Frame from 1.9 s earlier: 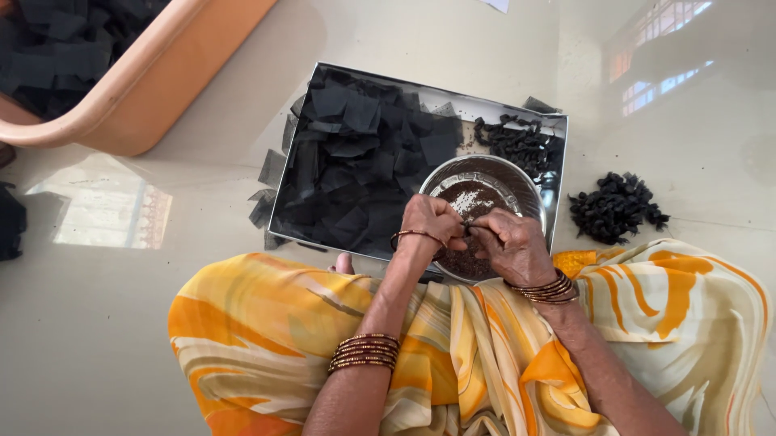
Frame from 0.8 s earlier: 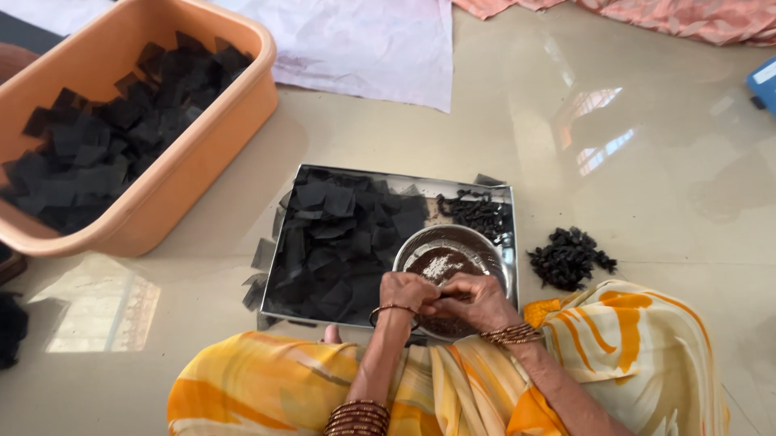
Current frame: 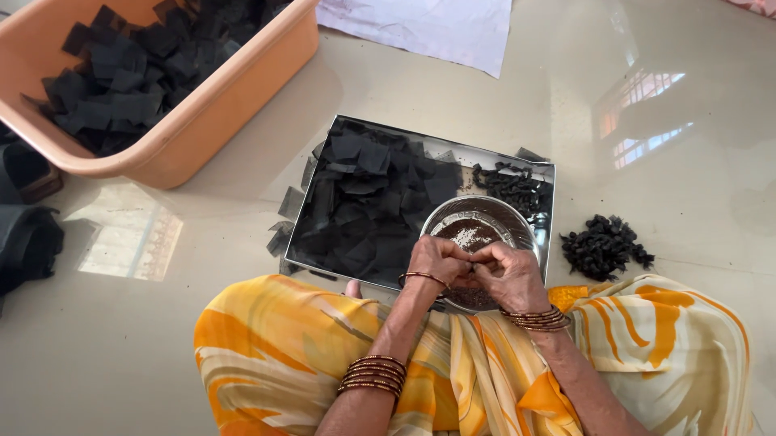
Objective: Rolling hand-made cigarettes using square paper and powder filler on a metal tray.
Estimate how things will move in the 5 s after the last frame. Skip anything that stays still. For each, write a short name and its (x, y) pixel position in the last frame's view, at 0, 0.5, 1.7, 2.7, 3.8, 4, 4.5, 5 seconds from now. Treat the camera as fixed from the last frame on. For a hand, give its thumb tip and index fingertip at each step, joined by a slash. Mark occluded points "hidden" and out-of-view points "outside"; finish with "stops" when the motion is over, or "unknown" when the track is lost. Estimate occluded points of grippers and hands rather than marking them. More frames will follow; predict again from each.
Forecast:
small black paper wrapper: (472, 262) (474, 262) (494, 266) (502, 269) (483, 262) (478, 264) (492, 270) (483, 265)
left hand: (468, 265)/(469, 260) (464, 260)/(466, 258) (490, 268)/(488, 270) (495, 271)/(498, 274) (472, 257)/(477, 261) (472, 263)/(475, 269) (478, 274)/(481, 276) (479, 261)/(478, 265)
right hand: (476, 266)/(472, 260) (483, 277)/(474, 255) (501, 275)/(495, 257) (502, 274)/(498, 270) (488, 275)/(480, 253) (500, 281)/(481, 258) (496, 269)/(493, 273) (491, 277)/(483, 255)

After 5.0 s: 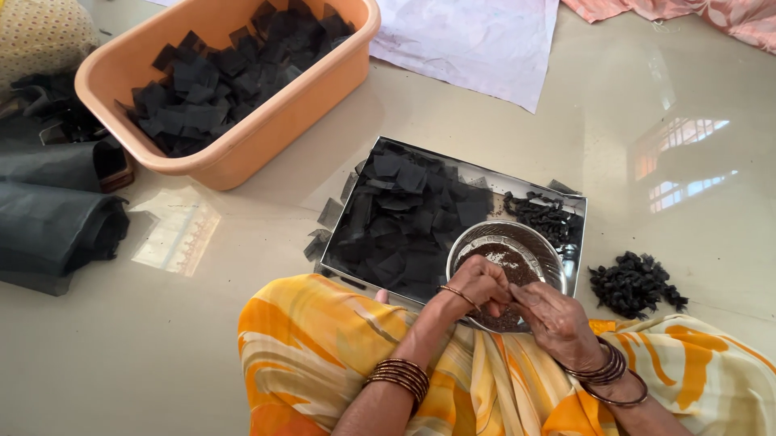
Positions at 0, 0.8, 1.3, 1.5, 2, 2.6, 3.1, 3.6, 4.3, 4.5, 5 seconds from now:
small black paper wrapper: (510, 294) (520, 309) (521, 307) (524, 311) (518, 310) (528, 313) (531, 227) hidden hidden hidden hidden
left hand: (507, 290)/(505, 295) (523, 306)/(522, 305) (515, 297)/(512, 294) (513, 308)/(514, 300) (515, 310)/(515, 305) (515, 313)/(519, 314) (450, 252)/(454, 249) (407, 243)/(410, 236) (408, 225)/(405, 222) (418, 215)/(415, 215) (399, 204)/(395, 210)
right hand: (518, 308)/(511, 284) (529, 305)/(522, 312) (525, 304)/(524, 309) (527, 307)/(529, 314) (524, 305)/(525, 315) (529, 307)/(526, 311) (535, 221)/(538, 234) (518, 216)/(527, 219) (490, 293)/(503, 276) (493, 305)/(482, 281) (487, 311)/(479, 295)

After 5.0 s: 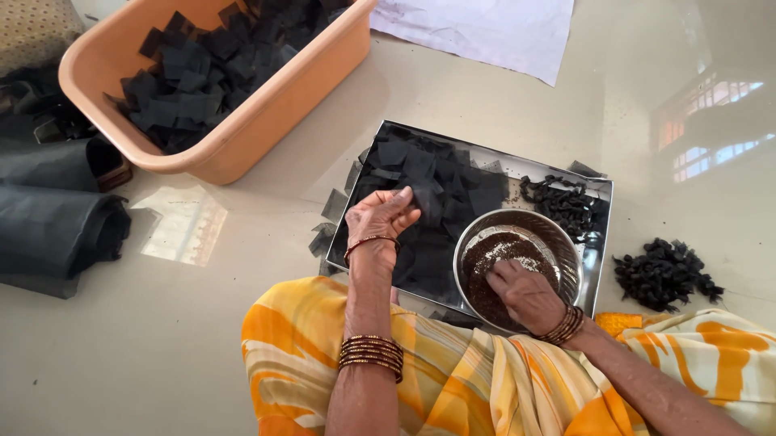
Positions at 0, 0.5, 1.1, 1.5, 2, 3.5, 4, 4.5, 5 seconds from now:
small black paper square: (421, 197) (421, 195) (422, 192) (422, 189) (479, 231) (519, 256) (511, 254) stops
left hand: (405, 189)/(401, 196) (401, 192)/(398, 170) (424, 177)/(421, 168) (416, 192)/(420, 181) (468, 222)/(478, 223) (450, 209)/(447, 215) (442, 213)/(442, 216) (449, 217)/(449, 219) (498, 244)/(473, 229)
right hand: (503, 295)/(494, 279) (499, 305)/(473, 279) (501, 303)/(478, 278) (497, 300)/(475, 283) (513, 270)/(502, 262) (544, 245)/(538, 249) (512, 256)/(515, 254) (523, 248)/(517, 236) (525, 237)/(524, 231)

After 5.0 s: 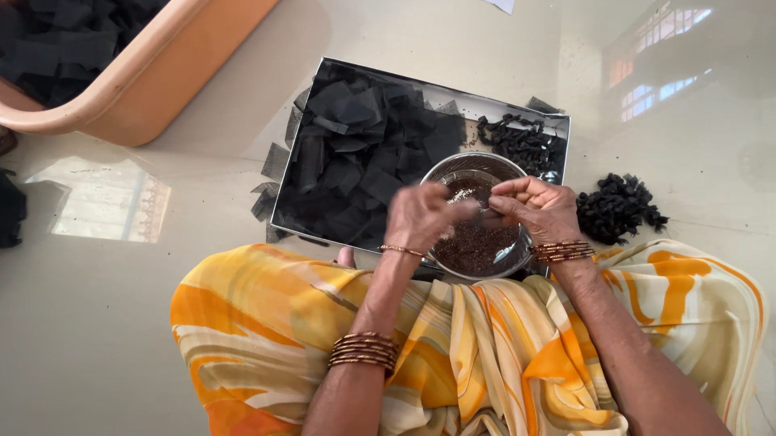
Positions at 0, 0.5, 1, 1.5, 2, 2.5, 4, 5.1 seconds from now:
small black paper square: (487, 212) (478, 214) (481, 218) (477, 216) (487, 210) (463, 222) (477, 235) (478, 230)
left hand: (469, 208)/(442, 192) (465, 207)/(468, 220) (469, 216)/(473, 225) (477, 223)/(470, 220) (469, 217)/(471, 211) (457, 210)/(454, 211) (463, 229)/(463, 226) (466, 221)/(466, 218)
right hand: (498, 199)/(497, 191) (515, 189)/(504, 189) (497, 206)/(490, 201) (483, 215)/(481, 205) (505, 204)/(502, 193) (477, 249)/(486, 241) (498, 225)/(489, 223) (492, 229)/(488, 226)

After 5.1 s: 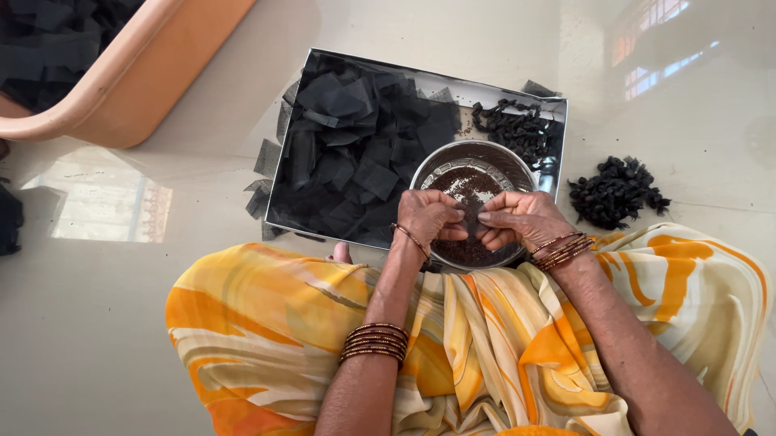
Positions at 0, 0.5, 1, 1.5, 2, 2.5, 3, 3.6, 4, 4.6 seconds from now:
left hand: (460, 210)/(460, 207) (455, 203)/(462, 197) (461, 209)/(463, 199) (459, 208)/(464, 207) (463, 211)/(465, 206) (452, 205)/(456, 204) (445, 208)/(448, 195) (467, 202)/(467, 203) (467, 213)/(462, 216) (468, 221)/(465, 218)
right hand: (486, 217)/(482, 214) (502, 211)/(490, 201) (486, 205)/(480, 198) (478, 212)/(473, 197) (480, 210)/(473, 205) (469, 229)/(462, 215) (463, 228)/(466, 217) (473, 205)/(474, 202) (474, 224)/(469, 213) (485, 249)/(475, 210)

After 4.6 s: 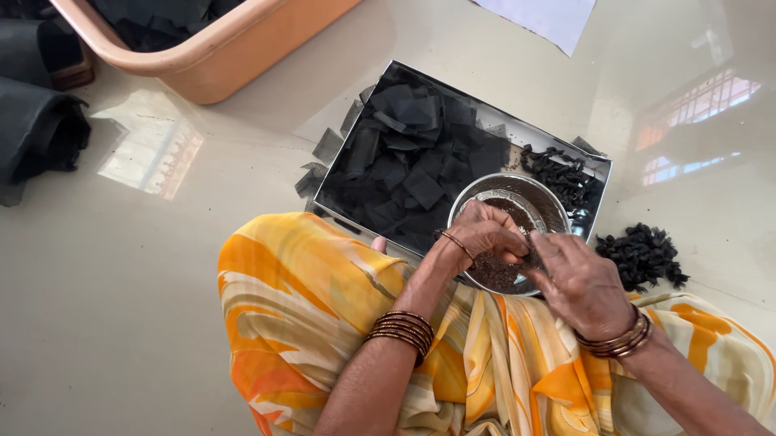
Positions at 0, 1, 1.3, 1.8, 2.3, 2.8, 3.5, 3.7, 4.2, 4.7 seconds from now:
small black paper square: (530, 253) (529, 268) (533, 257) (538, 263) (543, 260) (538, 263) (537, 267) stops
left hand: (522, 246)/(519, 243) (530, 264)/(532, 261) (528, 255)/(530, 252) (540, 273)/(545, 271) (538, 254)/(540, 252) (536, 257)/(540, 256) (527, 267)/(528, 263) (525, 273)/(526, 267) (524, 271)/(526, 261) (524, 273)/(536, 271)
right hand: (535, 275)/(535, 236) (531, 263)/(529, 269) (542, 278)/(539, 249) (538, 276)/(538, 272) (547, 264)/(547, 258) (539, 261)/(545, 272) (544, 284)/(543, 269) (542, 288)/(539, 266) (542, 290)/(548, 285) (527, 274)/(528, 280)

